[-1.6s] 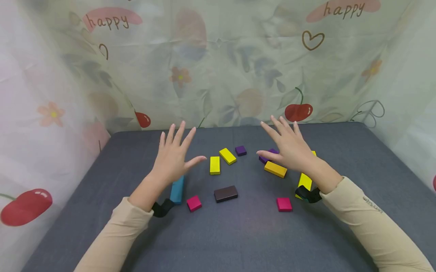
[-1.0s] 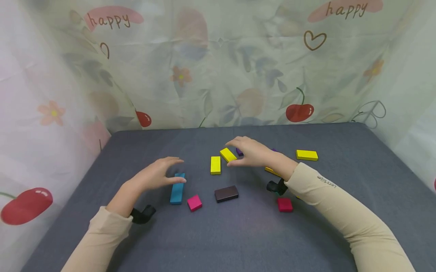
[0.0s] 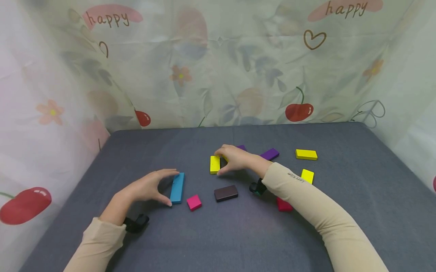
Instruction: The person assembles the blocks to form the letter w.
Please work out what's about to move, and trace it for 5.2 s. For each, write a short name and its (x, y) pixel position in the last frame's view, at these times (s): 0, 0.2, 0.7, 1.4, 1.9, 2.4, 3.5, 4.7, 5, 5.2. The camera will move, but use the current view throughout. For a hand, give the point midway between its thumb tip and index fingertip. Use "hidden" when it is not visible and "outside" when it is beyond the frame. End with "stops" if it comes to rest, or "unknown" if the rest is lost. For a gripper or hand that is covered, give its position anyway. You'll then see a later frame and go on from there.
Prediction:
long blue block: (178, 188) (178, 188) (179, 187) (190, 181) (194, 180) (194, 181) stops
yellow rectangular block: (215, 165) (215, 164) (215, 165) (212, 165) (206, 163) (199, 161) (185, 156) (187, 161) stops
left hand: (178, 186) (178, 187) (180, 186) (192, 181) (195, 182) stops
right hand: (216, 164) (216, 163) (216, 164) (213, 163) (207, 162) (201, 160) (187, 155) (189, 158) stops

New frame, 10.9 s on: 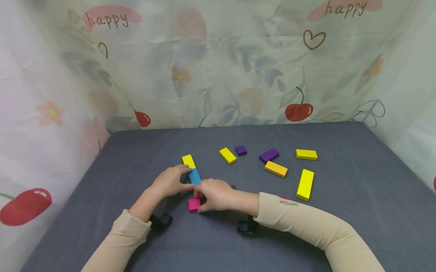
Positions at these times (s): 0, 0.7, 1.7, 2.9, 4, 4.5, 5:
pink square block: (194, 205) (202, 199) (211, 196) stops
right hand: (197, 204) (205, 198) (214, 195) (214, 197) (222, 190) (229, 192) (231, 188)

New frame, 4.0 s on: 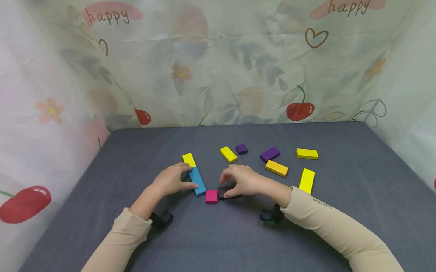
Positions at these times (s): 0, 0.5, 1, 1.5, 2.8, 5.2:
dark brown block: (226, 192) (229, 192) (230, 188) (227, 182) stops
right hand: (223, 188) (230, 191) (231, 187) (229, 182) (228, 179) (228, 183)

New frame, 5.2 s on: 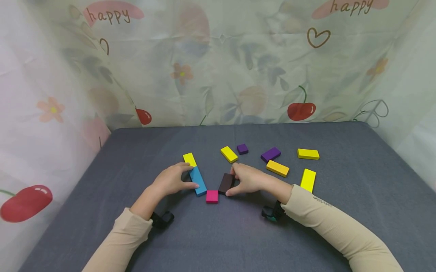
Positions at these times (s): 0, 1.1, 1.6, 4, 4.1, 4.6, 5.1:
right hand: (229, 183) (229, 183) (233, 174) (229, 152) (229, 152) (231, 154) (232, 156)

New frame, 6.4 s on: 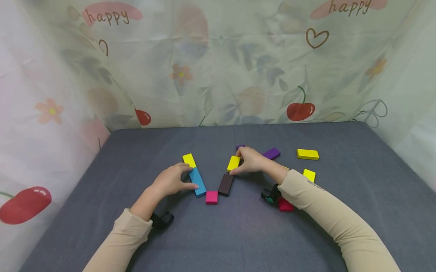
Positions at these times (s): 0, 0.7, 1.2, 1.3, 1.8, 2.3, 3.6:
right hand: (234, 164) (234, 161) (233, 162) (233, 162) (233, 163) (233, 164) (241, 151)

